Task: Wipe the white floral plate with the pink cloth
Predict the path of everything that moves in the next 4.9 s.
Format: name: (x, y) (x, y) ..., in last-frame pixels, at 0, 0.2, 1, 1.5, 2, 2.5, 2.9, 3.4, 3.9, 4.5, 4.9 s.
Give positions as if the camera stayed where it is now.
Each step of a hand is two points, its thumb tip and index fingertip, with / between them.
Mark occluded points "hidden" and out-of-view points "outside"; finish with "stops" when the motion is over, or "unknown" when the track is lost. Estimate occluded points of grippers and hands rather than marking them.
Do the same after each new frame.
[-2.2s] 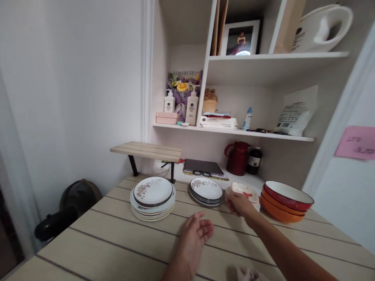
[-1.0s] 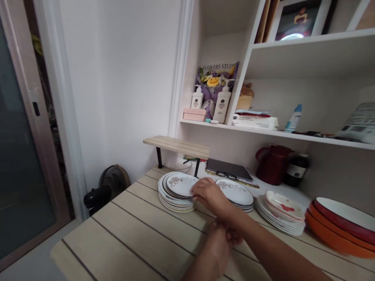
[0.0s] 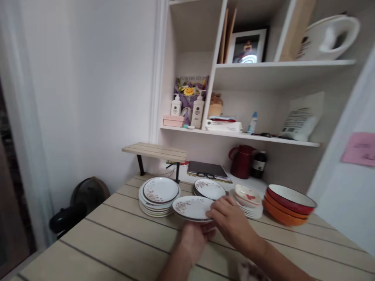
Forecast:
white floral plate: (193, 208) (216, 215) (211, 224) (214, 225) (241, 251) (247, 259) (238, 249) (248, 254) (261, 272) (259, 272) (255, 263)
pink cloth: (252, 272) (252, 272) (252, 272) (245, 250) (240, 232) (236, 248) (231, 239) (232, 230) (225, 231) (228, 224) (237, 228)
left hand: (202, 213)/(207, 214) (198, 208)/(216, 214) (207, 223)/(204, 214) (211, 227)/(207, 213) (234, 257)/(233, 234) (237, 263)/(240, 239) (234, 256)/(234, 231) (242, 262)/(237, 228) (248, 276)/(246, 244) (250, 275)/(244, 239) (248, 268)/(240, 235)
right hand: (210, 218)/(208, 218) (235, 231)/(230, 232) (259, 262)/(242, 227) unknown

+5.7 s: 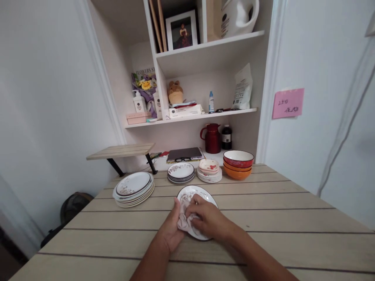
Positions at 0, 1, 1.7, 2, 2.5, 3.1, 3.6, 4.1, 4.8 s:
white floral plate: (197, 213) (199, 215) (197, 212) (200, 213) (198, 213) (200, 214) (204, 217) (198, 212) (197, 213)
pink cloth: (186, 218) (187, 195) (189, 209) (200, 194) (187, 213) (207, 235) (196, 194) (199, 225) (201, 228)
right hand: (196, 221)/(187, 219) (195, 202)/(188, 198) (197, 215)/(189, 209) (208, 200)/(204, 196) (194, 217)/(187, 210) (211, 231)/(207, 228) (202, 197)/(198, 190) (204, 223)/(195, 220) (208, 227)/(201, 225)

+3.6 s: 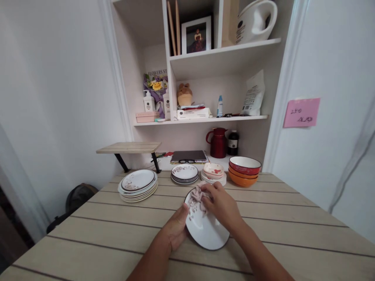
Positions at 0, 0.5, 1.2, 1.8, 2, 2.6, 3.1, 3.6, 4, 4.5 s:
white floral plate: (207, 219) (201, 214) (200, 214) (202, 214) (203, 214) (206, 226) (199, 213) (201, 215) stops
pink cloth: (200, 196) (201, 226) (203, 229) (211, 211) (203, 199) (190, 202) (194, 219) (203, 203) (189, 216) (207, 225)
left hand: (187, 203)/(200, 198) (183, 199)/(197, 197) (181, 198)/(198, 198) (184, 199)/(197, 196) (189, 203)/(196, 196) (198, 214)/(198, 202) (185, 200)/(196, 197) (185, 200)/(196, 196) (181, 197)/(199, 196) (181, 199)/(199, 198)
right hand: (206, 199)/(202, 192) (206, 225)/(198, 221) (210, 230)/(203, 227) (218, 211)/(214, 206) (211, 201)/(207, 194) (201, 203)/(194, 201) (203, 222)/(196, 220) (211, 206)/(207, 203) (196, 214)/(187, 210) (215, 221)/(210, 219)

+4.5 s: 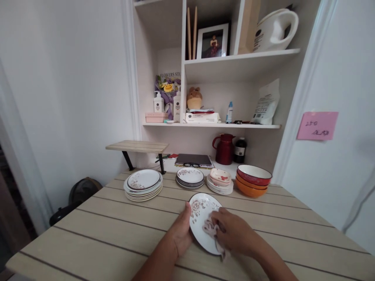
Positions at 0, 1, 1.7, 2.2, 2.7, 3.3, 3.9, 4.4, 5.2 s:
white floral plate: (207, 224) (210, 224) (211, 226) (209, 226) (213, 228) (215, 231) (211, 229) (211, 227) (207, 210)
pink cloth: (214, 233) (198, 218) (198, 217) (220, 248) (216, 217) (206, 213) (201, 221) (205, 228) (202, 206)
left hand: (189, 203)/(206, 204) (189, 201)/(207, 202) (190, 201)/(208, 203) (189, 201)/(209, 206) (190, 202)/(207, 205) (191, 202)/(208, 204) (194, 204)/(207, 205) (193, 205)/(203, 204) (194, 206)/(191, 189)
right hand: (222, 229)/(216, 227) (204, 217)/(197, 214) (205, 215)/(199, 213) (219, 237)/(215, 236) (221, 213)/(217, 211) (208, 206)/(204, 203) (203, 220)/(198, 204) (222, 199)/(212, 200) (219, 201)/(209, 200)

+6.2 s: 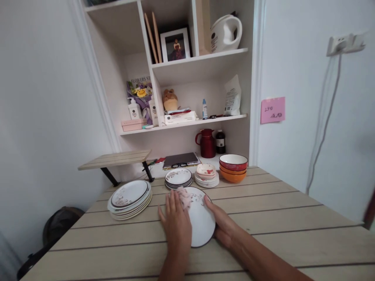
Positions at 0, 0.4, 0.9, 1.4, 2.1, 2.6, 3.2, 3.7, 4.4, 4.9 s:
white floral plate: (192, 217) (193, 214) (192, 220) (191, 221) (193, 211) (191, 230) (203, 199) (187, 219) (194, 219) (196, 212)
pink cloth: (184, 198) (181, 199) (169, 205) (180, 199) (201, 210) (185, 208) (208, 215) (194, 209) (207, 222) (184, 206)
left hand: (182, 210)/(179, 192) (179, 210)/(178, 193) (188, 211)/(186, 194) (178, 213)/(186, 201) (201, 225)/(215, 221) (195, 219)/(204, 207) (213, 228)/(214, 206) (191, 210)/(187, 192) (202, 227)/(211, 208) (179, 209)/(184, 199)
right hand: (203, 196)/(193, 201) (204, 195)/(194, 201) (205, 195)/(192, 202) (203, 196)/(192, 204) (208, 192)/(191, 200) (202, 199)/(192, 206) (217, 187)/(203, 190) (200, 197)/(187, 200) (206, 193)/(194, 201) (207, 194)/(195, 198)

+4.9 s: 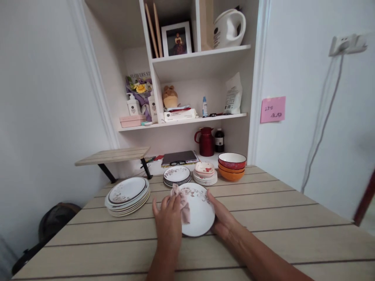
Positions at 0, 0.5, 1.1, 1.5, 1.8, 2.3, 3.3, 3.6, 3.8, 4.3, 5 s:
white floral plate: (194, 209) (187, 218) (188, 215) (189, 211) (200, 202) (192, 216) (195, 212) (190, 220) (191, 218) (202, 201) (190, 211)
pink cloth: (182, 204) (184, 202) (205, 213) (205, 218) (201, 215) (178, 201) (177, 196) (182, 198) (193, 200) (191, 202) (208, 217)
left hand: (177, 206)/(182, 196) (180, 208)/(185, 194) (200, 215)/(205, 203) (200, 222)/(211, 211) (196, 219)/(206, 212) (177, 207)/(182, 196) (182, 210)/(190, 199) (192, 212)/(196, 200) (205, 222)/(210, 207) (201, 218)/(207, 210) (208, 224)/(213, 205)
right hand: (205, 191)/(194, 196) (200, 195)/(188, 200) (204, 191)/(190, 197) (205, 191)/(192, 197) (214, 185)/(198, 190) (203, 194)/(192, 202) (205, 191)/(194, 199) (201, 194)/(190, 199) (203, 192)/(191, 199) (214, 183)/(200, 188) (204, 191)/(194, 202)

